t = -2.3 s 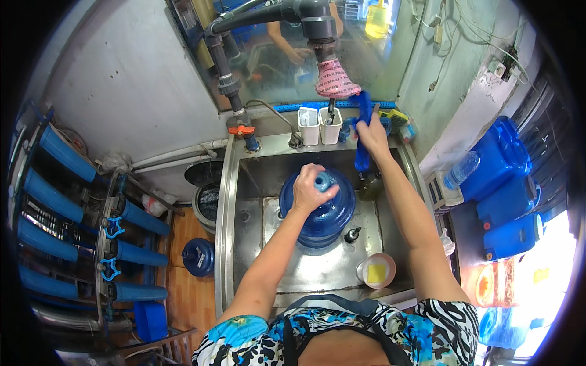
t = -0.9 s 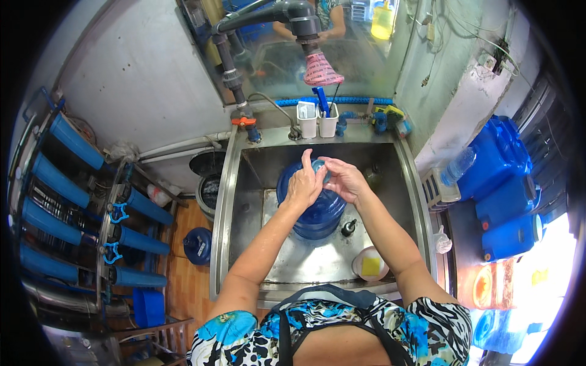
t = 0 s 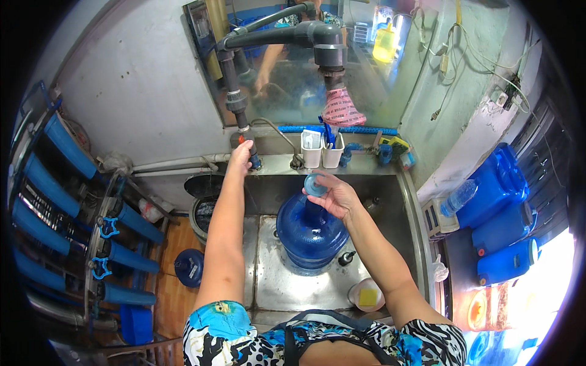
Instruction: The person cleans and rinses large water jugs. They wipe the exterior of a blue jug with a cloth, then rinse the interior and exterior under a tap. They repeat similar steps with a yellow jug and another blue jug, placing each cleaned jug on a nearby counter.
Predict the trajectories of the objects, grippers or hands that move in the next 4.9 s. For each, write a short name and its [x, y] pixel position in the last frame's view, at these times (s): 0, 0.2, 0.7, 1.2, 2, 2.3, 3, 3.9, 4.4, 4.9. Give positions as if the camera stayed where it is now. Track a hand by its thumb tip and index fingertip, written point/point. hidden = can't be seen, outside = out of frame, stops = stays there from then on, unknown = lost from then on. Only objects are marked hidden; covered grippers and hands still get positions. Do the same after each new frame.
small light blue jug cap: [315, 185] [315, 190] [325, 185] [316, 185] [317, 193] [316, 179] [317, 196] [322, 186] [317, 193] [328, 186]
left hand: [253, 141]/[251, 141] [291, 164]/[296, 167] [317, 165]/[327, 166] [303, 165]/[319, 168] [313, 168]/[325, 173] [302, 162]/[316, 161] [314, 169]/[329, 171] [316, 176]/[317, 185] [310, 186]/[314, 191] [314, 192]/[319, 184]
right hand: [320, 175]/[314, 172] [321, 174]/[315, 175] [319, 174]/[322, 170] [317, 185]/[319, 176] [315, 189]/[315, 180] [312, 189]/[315, 185] [315, 192]/[313, 182] [331, 173]/[323, 180] [326, 185]/[323, 188] [338, 171]/[320, 170]

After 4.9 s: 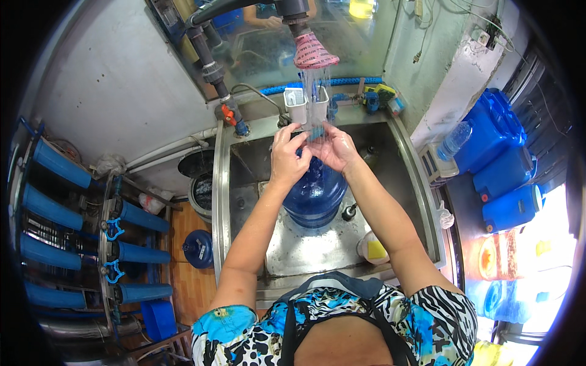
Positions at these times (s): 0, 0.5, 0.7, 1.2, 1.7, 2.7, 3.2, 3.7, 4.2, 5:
large blue water jug: [314, 191] [313, 189] [313, 187] [319, 196] [313, 184] [307, 192] [310, 194] [303, 216] [303, 180] [306, 192]
small light blue jug cap: [315, 135] [307, 126] [320, 119] [347, 115] stops
left hand: [303, 145]/[306, 135] [316, 150]/[311, 146] [321, 148]/[314, 145] [334, 195]/[320, 176] [331, 178]/[295, 153] [329, 180]/[297, 153] [277, 176]/[281, 178] [331, 184]/[328, 185] [336, 216]/[330, 197] [267, 215]/[254, 215]
right hand: [324, 121]/[306, 123] [318, 111]/[291, 122] [318, 119]/[318, 109] [342, 119]/[353, 107] [332, 127]/[341, 118] [298, 159]/[305, 148] [315, 193]/[307, 179] [328, 239]/[310, 231] [305, 174]/[302, 157] [296, 178]/[295, 160]

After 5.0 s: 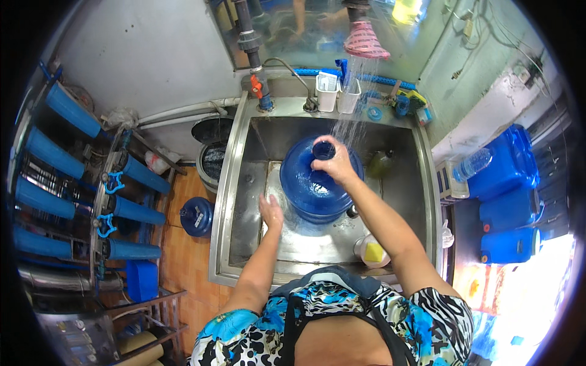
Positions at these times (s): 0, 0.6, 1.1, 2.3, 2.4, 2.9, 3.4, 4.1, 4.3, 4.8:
large blue water jug: [320, 180] [321, 177] [318, 171] [316, 167] [310, 161] [320, 186] [324, 170] [334, 161] [346, 159] [418, 169]
left hand: [273, 195]/[260, 193] [271, 196]/[286, 201] [270, 197]/[285, 197] [263, 198]/[287, 198] [260, 199]/[278, 198] [276, 200]/[290, 203] [267, 193]/[281, 193] [289, 164]/[281, 129] [353, 172]/[326, 101] [452, 230]/[461, 197]
right hand: [313, 164]/[316, 145] [336, 100]/[345, 89] [327, 102]/[332, 88] [336, 108]/[336, 88] [332, 106]/[331, 89] [323, 105]/[329, 95] [341, 90]/[351, 81] [408, 190]/[403, 188] [377, 202]/[371, 202] [369, 208]/[362, 208]

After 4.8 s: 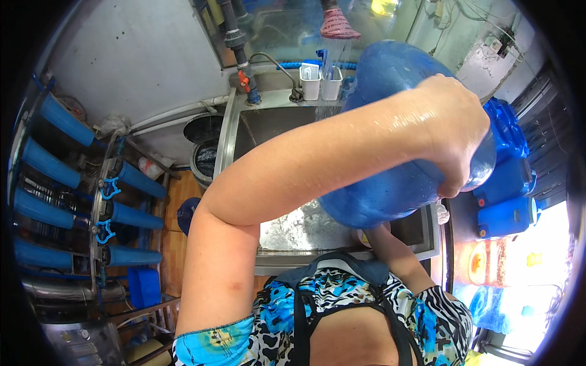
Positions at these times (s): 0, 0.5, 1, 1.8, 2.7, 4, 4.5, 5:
large blue water jug: [403, 142] [397, 136] [405, 136] [393, 138] [318, 147] [324, 166] [313, 164] [299, 185]
left hand: [438, 179]/[442, 149] [441, 165]/[433, 129] [440, 177]/[445, 139] [418, 189]/[442, 126] [273, 129]/[262, 114] [335, 176]/[315, 137] [281, 151]/[274, 146] [336, 195]/[339, 190]
right hand: [361, 191]/[355, 191] [361, 186]/[355, 187] [364, 185]/[357, 185] [369, 181]/[362, 181] [394, 171]/[387, 172] [317, 129]/[335, 129] [298, 155]/[305, 132] [308, 225]/[291, 212]

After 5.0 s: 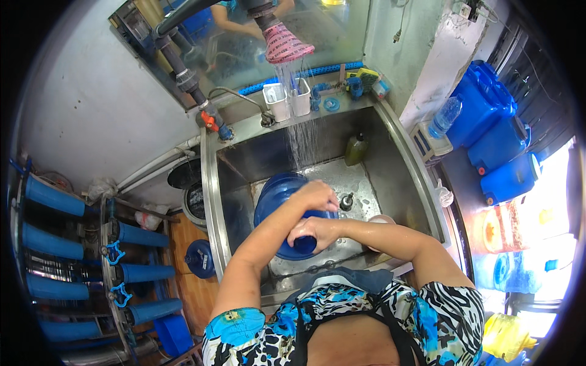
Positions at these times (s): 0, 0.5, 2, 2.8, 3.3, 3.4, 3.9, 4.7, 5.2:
large blue water jug: [293, 215] [298, 180] [305, 200] [290, 187] [303, 187] [299, 189] [293, 172] [306, 190] [301, 178]
left hand: [333, 211]/[335, 205] [325, 216]/[319, 195] [298, 164]/[286, 165] [331, 170]/[318, 151] [275, 188]/[262, 176] [259, 180]/[256, 168] [260, 213]/[276, 205] [266, 214]/[281, 206] [265, 216]/[278, 208]
right hand: [313, 252]/[292, 245] [298, 179]/[290, 161] [318, 223]/[303, 209] [297, 194]/[288, 173] [291, 173]/[287, 153] [283, 153]/[284, 130] [274, 101]/[299, 76] [280, 117]/[277, 100] [284, 116]/[280, 98]

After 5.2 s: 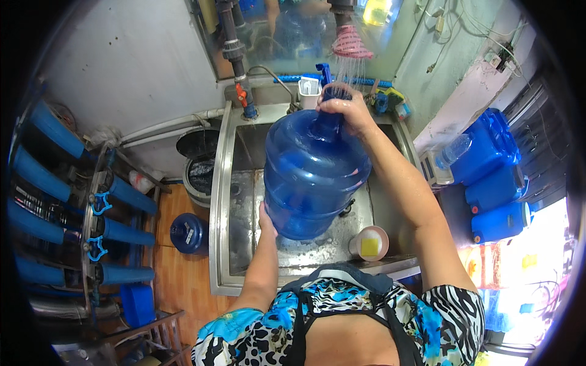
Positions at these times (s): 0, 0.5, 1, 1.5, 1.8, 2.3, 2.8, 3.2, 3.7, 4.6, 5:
large blue water jug: [314, 171] [322, 168] [322, 159] [314, 157] [324, 160] [342, 176] [335, 179] [348, 176] [345, 179] [346, 175] [346, 167]
left hand: [265, 203]/[279, 199] [255, 203]/[281, 203] [243, 185]/[259, 179] [303, 178]/[297, 107] [320, 200]/[350, 140] [325, 235]/[363, 189] [324, 145]/[301, 127] [363, 185]/[365, 151] [341, 160]/[305, 131] [310, 115]/[311, 114] [317, 136]/[306, 118]
right hand: [324, 106]/[322, 90] [339, 99]/[333, 75] [395, 97]/[394, 90] [355, 186]/[348, 190] [341, 194]/[335, 199] [387, 106]/[383, 101] [349, 108]/[329, 100] [363, 126]/[356, 115] [385, 160]/[362, 128] [340, 127]/[345, 120] [327, 136]/[332, 114]

